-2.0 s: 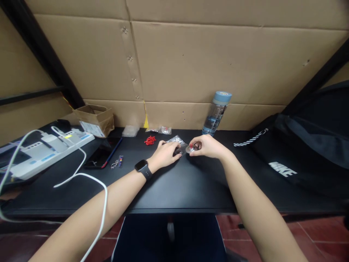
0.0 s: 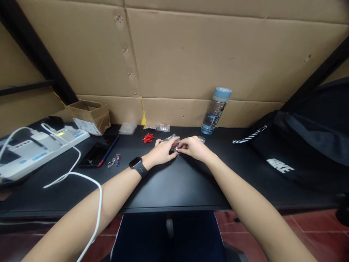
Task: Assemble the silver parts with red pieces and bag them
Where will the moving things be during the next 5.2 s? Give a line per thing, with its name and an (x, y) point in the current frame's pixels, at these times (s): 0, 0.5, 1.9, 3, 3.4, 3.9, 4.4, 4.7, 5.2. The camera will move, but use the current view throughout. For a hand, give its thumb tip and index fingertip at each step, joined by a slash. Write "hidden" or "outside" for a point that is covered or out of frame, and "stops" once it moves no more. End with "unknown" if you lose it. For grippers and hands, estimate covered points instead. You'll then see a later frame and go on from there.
silver disc pair with red pieces: (177, 147) (177, 144) (173, 143) (178, 146) (178, 147) (177, 147) (174, 145) (177, 141) (177, 137)
left hand: (177, 153)/(181, 137) (178, 155)/(183, 135) (158, 144)/(170, 139) (171, 143)/(167, 149) (172, 144)/(170, 144) (166, 149)/(176, 145) (175, 149)/(173, 146) (177, 146)/(174, 145) (172, 140)/(171, 143)
right hand: (179, 151)/(179, 150) (179, 144)/(183, 141) (178, 147)/(179, 148) (185, 144)/(186, 150) (183, 147)/(186, 145) (186, 152)/(176, 148) (179, 145)/(175, 145) (181, 145)/(178, 143) (182, 140)/(183, 132)

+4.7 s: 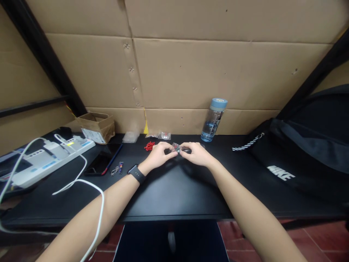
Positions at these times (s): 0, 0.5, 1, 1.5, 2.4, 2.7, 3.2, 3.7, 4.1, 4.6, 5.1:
silver disc pair with red pieces: (177, 148) (177, 146) (162, 132) (158, 134) (163, 135) stops
small clear plastic bag: (177, 148) (175, 146) (159, 132) (154, 134) (161, 135) stops
small clear plastic bag: hidden hidden hidden hidden (131, 134) (134, 135) (130, 135) (130, 122) (178, 144) (176, 148) (177, 148)
left hand: (177, 153)/(175, 153) (172, 148)/(172, 151) (154, 139)/(155, 138) (147, 140)/(150, 139) (131, 134)/(132, 126) (132, 137)/(135, 130) (126, 131)/(125, 128) (130, 125)/(127, 119) (177, 150)/(182, 146) (179, 153)/(178, 146) (178, 153)/(179, 145)
right hand: (181, 152)/(178, 151) (182, 148)/(183, 140) (169, 135)/(170, 129) (164, 131)/(166, 130) (201, 150)/(196, 145) (201, 150)/(197, 147) (202, 148)/(197, 145) (202, 149)/(199, 143) (204, 149)/(200, 145) (203, 150)/(199, 145) (188, 152)/(187, 143)

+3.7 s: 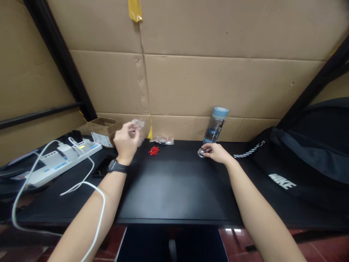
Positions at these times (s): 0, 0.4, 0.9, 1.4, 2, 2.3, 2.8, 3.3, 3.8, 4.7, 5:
small clear plastic bag: (137, 127) (182, 150) (180, 154) (180, 153) (184, 155) (184, 153) (179, 151) (179, 157) stops
small clear plastic bag: hidden hidden hidden hidden (187, 154) (188, 153) (192, 150) (189, 141) (157, 139) (140, 140) (140, 139)
left hand: (137, 131)/(134, 125) (180, 155)/(185, 151) (182, 159)/(181, 152) (181, 159)/(182, 151) (183, 161)/(181, 154) (180, 158)/(181, 148) (176, 156)/(179, 146) (180, 153)/(181, 145) (162, 137)/(163, 137) (139, 144)/(139, 137) (139, 140)/(139, 131)
right hand: (204, 155)/(201, 149) (206, 155)/(202, 151) (205, 156)/(201, 151) (191, 157)/(189, 149) (190, 157)/(187, 149) (192, 156)/(190, 147) (197, 153)/(195, 145) (195, 146)/(195, 146) (190, 148)/(188, 142) (202, 146)/(199, 143) (203, 157)/(200, 149)

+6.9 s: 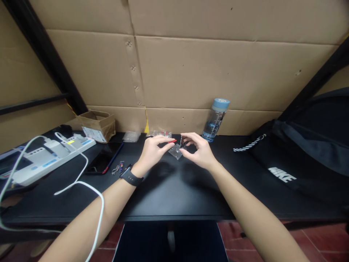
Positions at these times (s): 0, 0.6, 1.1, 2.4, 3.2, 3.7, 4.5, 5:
round silver disc: (182, 140) (178, 146) (177, 146) (179, 148) (180, 150) (179, 151) (184, 174) (185, 174)
small red plastic piece: (174, 141) (175, 144) (174, 145) (175, 147) (179, 150) (182, 150) (186, 172) (187, 172)
left hand: (175, 144)/(176, 140) (176, 146)/(177, 142) (176, 146)/(177, 146) (177, 147)/(178, 149) (185, 158)/(184, 143) (180, 156)/(182, 145) (149, 146)/(150, 145) (151, 148)/(151, 148)
right hand: (182, 150)/(181, 136) (180, 153)/(177, 138) (179, 154)/(176, 139) (180, 149)/(180, 151) (183, 150)/(184, 154) (188, 149)/(188, 152) (188, 171)/(191, 172) (190, 173)/(192, 174)

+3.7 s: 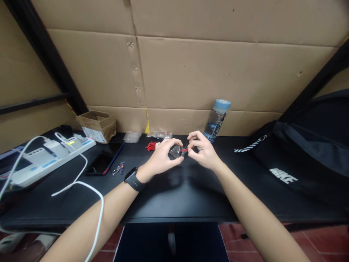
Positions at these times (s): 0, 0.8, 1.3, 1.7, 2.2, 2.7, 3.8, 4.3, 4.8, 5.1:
round silver disc: (181, 151) (186, 175) stops
round silver disc: hidden (202, 148) (202, 148) (203, 148) (202, 148) (202, 148) (178, 147) stops
small red plastic piece: (184, 151) (187, 173) stops
small red plastic piece: hidden hidden (151, 146) (151, 141) (160, 142) (162, 142) (175, 146) stops
left hand: (182, 157)/(183, 146) (149, 147)/(151, 145) (151, 149)/(151, 149) (152, 142)/(152, 142) (161, 144)/(161, 144) (163, 143)/(163, 144) (178, 148)/(178, 147) stops
right hand: (189, 150)/(190, 153) (189, 172)/(192, 174) (191, 174)/(194, 175) (203, 150)/(202, 142) (202, 152)/(200, 146) (204, 152)/(201, 144) (179, 155)/(179, 140) (179, 156)/(179, 141) (179, 156)/(182, 142) (179, 156)/(184, 142)

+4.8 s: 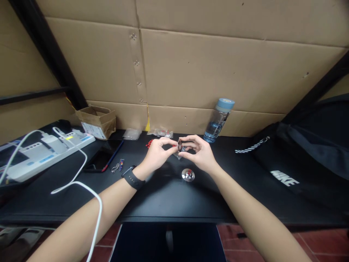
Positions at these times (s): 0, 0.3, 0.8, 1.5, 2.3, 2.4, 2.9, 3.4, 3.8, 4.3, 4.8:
round silver disc: (188, 175) (188, 175) (188, 175) (188, 175) (188, 175) (188, 175) (188, 175) (188, 169) (185, 151) (183, 145) (179, 144)
round silver disc: (180, 146) (180, 145) (179, 146) (181, 148) (180, 150) (180, 150) (199, 153) (198, 156) (193, 153) (187, 146) (181, 144)
small red plastic piece: (190, 173) (190, 173) (190, 173) (190, 173) (190, 173) (190, 173) (190, 173) (187, 165) (183, 149) (180, 145) (177, 145)
small red plastic piece: (177, 146) (177, 144) (176, 145) (177, 146) (183, 150) (184, 149) (200, 151) (200, 154) (195, 149) (190, 143) (183, 145)
left hand: (180, 147)/(179, 146) (180, 145)/(180, 145) (179, 146)/(181, 147) (179, 148)/(180, 149) (182, 157)/(181, 149) (181, 156)/(182, 148) (187, 169)/(188, 164) (187, 165)/(187, 167) (182, 150)/(183, 151) (179, 146)/(179, 147) (177, 145)/(177, 145)
right hand: (180, 155)/(184, 141) (180, 155)/(185, 141) (179, 156)/(184, 141) (183, 150)/(182, 156) (186, 150)/(187, 156) (188, 150)/(190, 155) (203, 149)/(206, 154) (202, 153)/(204, 157) (198, 149)/(197, 153) (193, 143)/(189, 146) (183, 148)/(181, 151)

